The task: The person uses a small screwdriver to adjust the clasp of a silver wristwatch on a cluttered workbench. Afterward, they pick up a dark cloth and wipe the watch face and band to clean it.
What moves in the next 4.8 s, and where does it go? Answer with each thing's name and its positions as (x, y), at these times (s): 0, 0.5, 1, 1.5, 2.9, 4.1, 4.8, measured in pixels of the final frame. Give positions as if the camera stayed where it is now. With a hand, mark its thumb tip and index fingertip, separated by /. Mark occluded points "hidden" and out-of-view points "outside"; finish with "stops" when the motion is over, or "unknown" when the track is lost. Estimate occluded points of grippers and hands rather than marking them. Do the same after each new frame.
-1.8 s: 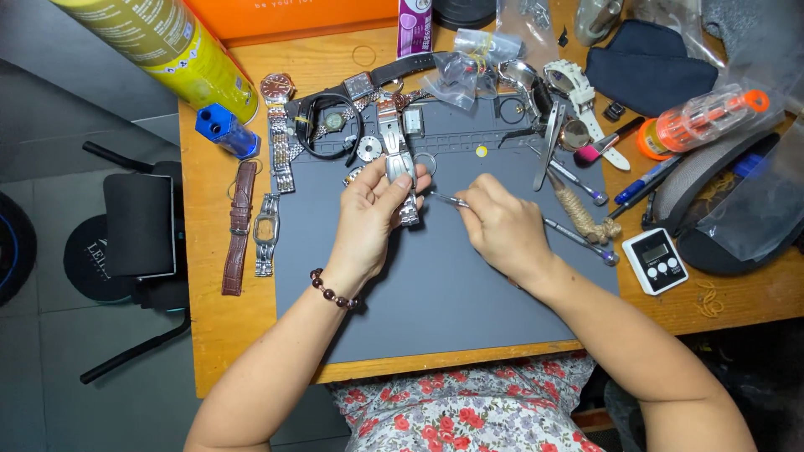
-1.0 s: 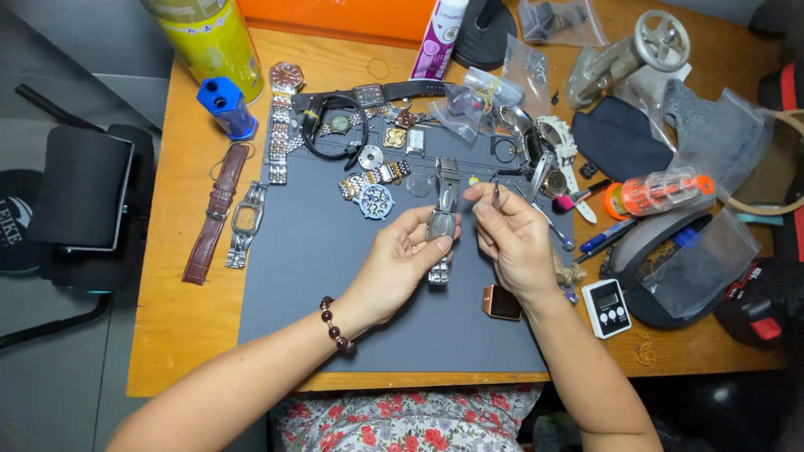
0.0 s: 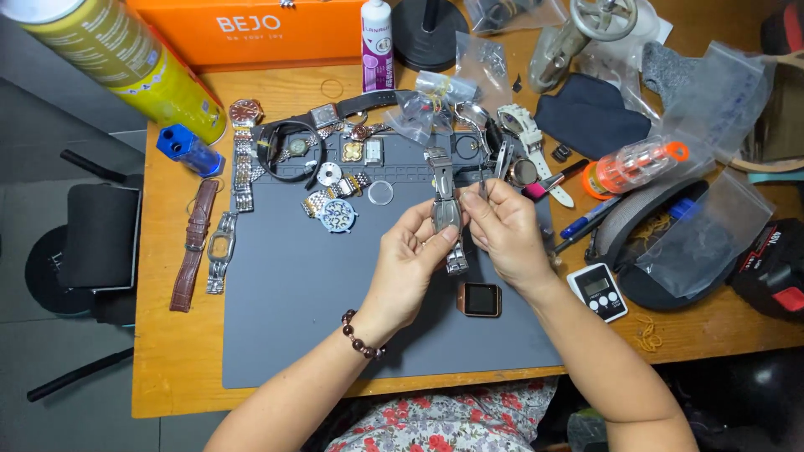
silver metal-band wristwatch with dark dial: (446, 213) (442, 213) (442, 213) (438, 215) (440, 213) (420, 215) (422, 214)
small silver screwdriver: (484, 192) (478, 192) (478, 193) (470, 202) (476, 193) (450, 225) (438, 226)
left hand: (455, 231)/(449, 202) (449, 229)/(444, 201) (446, 230)/(443, 201) (444, 231)/(440, 201) (443, 226)/(441, 199) (433, 229)/(432, 214) (431, 227)/(431, 213)
right hand: (467, 192)/(460, 196) (462, 195)/(458, 201) (461, 197)/(454, 200) (454, 200)/(453, 206) (458, 201)/(453, 199) (471, 234)/(464, 237) (455, 235)/(452, 241)

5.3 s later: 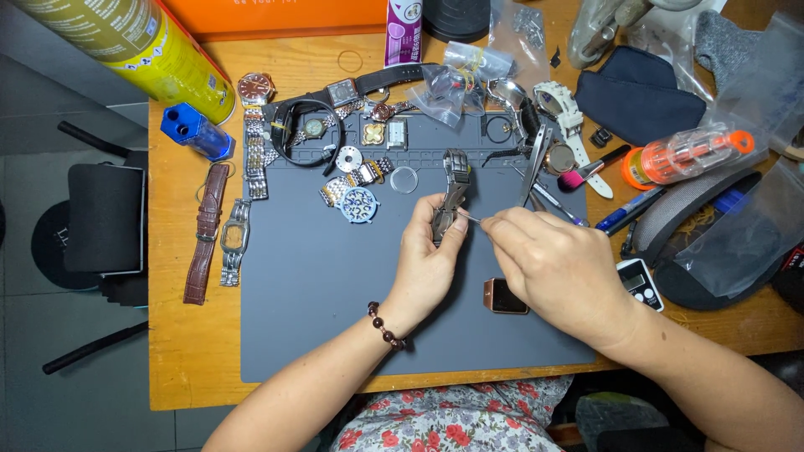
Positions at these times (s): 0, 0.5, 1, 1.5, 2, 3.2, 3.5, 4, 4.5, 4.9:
silver metal-band wristwatch with dark dial: (450, 202) (450, 202) (452, 203) (447, 203) (449, 202) (452, 201) (451, 203) (452, 202) (420, 195) (430, 260)
small silver screwdriver: (474, 218) (473, 218) (469, 218) (463, 217) (465, 216) (467, 217) (467, 217) (467, 217) (465, 192) (476, 217)
left hand: (463, 218)/(460, 201) (460, 219)/(461, 202) (458, 221)/(460, 204) (454, 220)/(455, 205) (455, 221)/(456, 204) (454, 226)/(457, 206) (454, 226)/(456, 206) (455, 226)/(457, 208) (377, 148)/(442, 175) (414, 172)/(455, 219)
right hand: (497, 232)/(489, 238) (492, 234)/(485, 237) (492, 232)/(492, 239) (495, 215)/(496, 222) (490, 213)/(492, 215) (485, 207)/(497, 218) (483, 211)/(489, 212) (488, 206)/(498, 216) (483, 215)/(473, 193) (445, 267)/(436, 237)

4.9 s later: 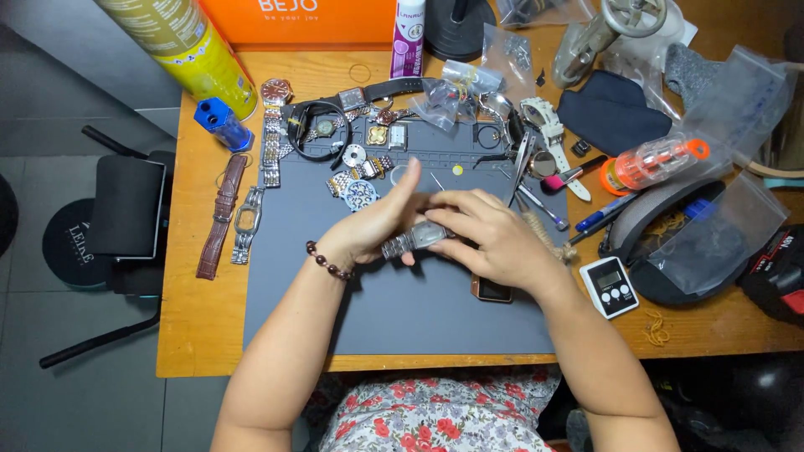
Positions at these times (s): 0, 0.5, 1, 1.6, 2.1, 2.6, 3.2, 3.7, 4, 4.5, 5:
silver metal-band wristwatch with dark dial: (421, 237) (442, 176) (389, 208) (409, 216) (426, 210) (443, 205) (435, 196) (451, 195) (434, 240) (418, 222) (418, 222)
dark navy cleaning cloth: (612, 114) (612, 114) (612, 114) (626, 78) (719, 146) outside (562, 232) (528, 230) (491, 250) outside outside
left hand: (407, 156)/(445, 208) (441, 190)/(452, 180) (409, 161)/(422, 162) (424, 177)/(451, 165) (432, 199)/(443, 188) (454, 224)/(466, 193) (460, 207)/(460, 201) (463, 232)/(469, 187) (458, 217)/(464, 174) outside outside
right hand: (433, 242)/(426, 215) (455, 189)/(470, 192) (586, 98)/(580, 96) (660, 55)/(666, 43) unknown

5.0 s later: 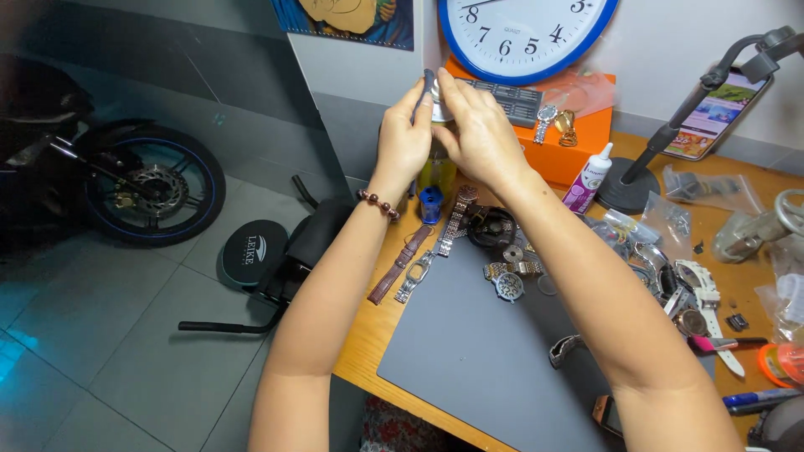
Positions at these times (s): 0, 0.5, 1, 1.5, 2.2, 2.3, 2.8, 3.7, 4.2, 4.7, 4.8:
silver metal-band wristwatch with dark dial: (564, 349) (564, 349) (564, 349) (564, 349) (564, 349) (564, 349) (614, 351) (582, 302) (581, 310) (586, 317) (586, 315)
dark navy cleaning cloth: (426, 90) (437, 89) (439, 94) (473, 195) outside outside outside outside (743, 412) (719, 426) (714, 420)
left hand: (427, 104)/(428, 81) (444, 113)/(439, 85) (445, 116)/(439, 89) (460, 144)/(463, 124) (766, 421)/(748, 402) (785, 434)/(761, 415) (655, 386)/(645, 353) (640, 320)/(640, 310) (652, 348)/(633, 305) (653, 351)/(635, 309) (654, 352)/(638, 310)
right hand: (437, 130)/(444, 70) (443, 124)/(445, 76) (444, 120)/(449, 76) (516, 157)/(530, 123) outside/(800, 432) outside outside outside (712, 348)/(696, 340) (685, 354)/(675, 346) (685, 353)/(675, 345)

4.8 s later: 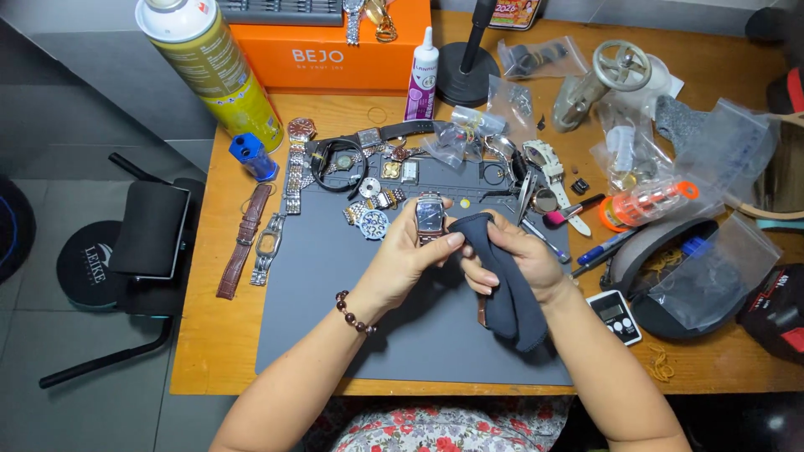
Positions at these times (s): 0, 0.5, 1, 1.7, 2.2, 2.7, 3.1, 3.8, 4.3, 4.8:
silver metal-band wristwatch with dark dial: (430, 217) (415, 213) (445, 229) (436, 234) (437, 227) (443, 243) (442, 235) (449, 245) (449, 244) (444, 226)
dark navy cleaning cloth: (504, 284) (510, 266) (482, 224) (472, 223) (467, 224) (474, 222) (470, 228) (480, 227) (473, 234) (472, 231)
left hand: (462, 238)/(450, 201) (452, 233)/(438, 195) (459, 245)/(470, 213) (462, 245)/(469, 209) (457, 241)/(458, 200) (462, 251)/(468, 214) (459, 251)/(466, 204) (461, 258)/(468, 213) (463, 259)/(470, 216) (459, 251)/(462, 204)
right hand: (494, 227)/(480, 224) (493, 225)/(493, 214) (497, 243)/(453, 209) (485, 238)/(441, 208) (471, 250)/(436, 215) (497, 240)/(446, 206) (496, 245)/(442, 216) (507, 247)/(453, 211) (503, 249)/(447, 216) (498, 248)/(444, 214)

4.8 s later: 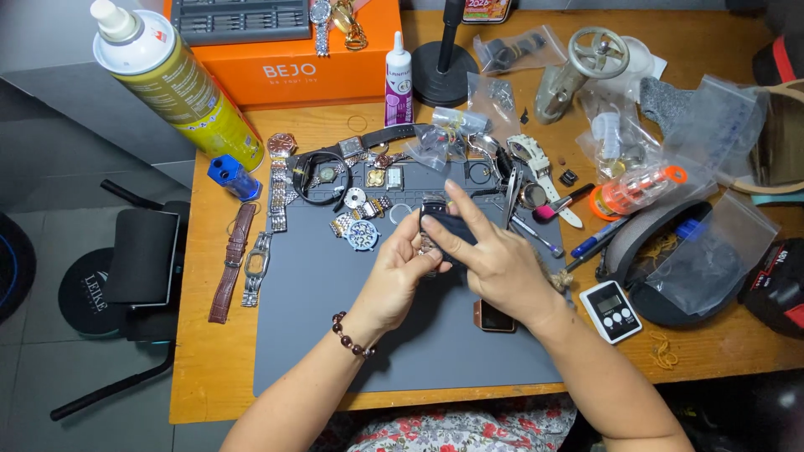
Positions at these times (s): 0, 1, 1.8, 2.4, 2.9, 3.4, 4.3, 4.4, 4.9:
silver metal-band wristwatch with dark dial: (431, 226) (431, 217) (439, 250) (441, 226) (436, 232) (458, 231) (463, 232) (465, 229) (458, 246)
dark navy cleaning cloth: (451, 234) (450, 237) (459, 230) (515, 234) (458, 227) (481, 258) stops
left hand: (439, 254)/(440, 206) (441, 256)/(442, 207) (447, 266)/(451, 221) (447, 259)/(453, 206) (447, 252)/(447, 212) (462, 262)/(469, 223) (459, 273)/(470, 227) stops
right hand: (480, 248)/(420, 219) (480, 252)/(417, 226) (487, 246)/(426, 217) (514, 232)/(506, 149) (483, 254)/(434, 209) (456, 246)/(448, 209) (460, 249)/(456, 211) (455, 253)/(457, 211) (468, 231)/(464, 216)

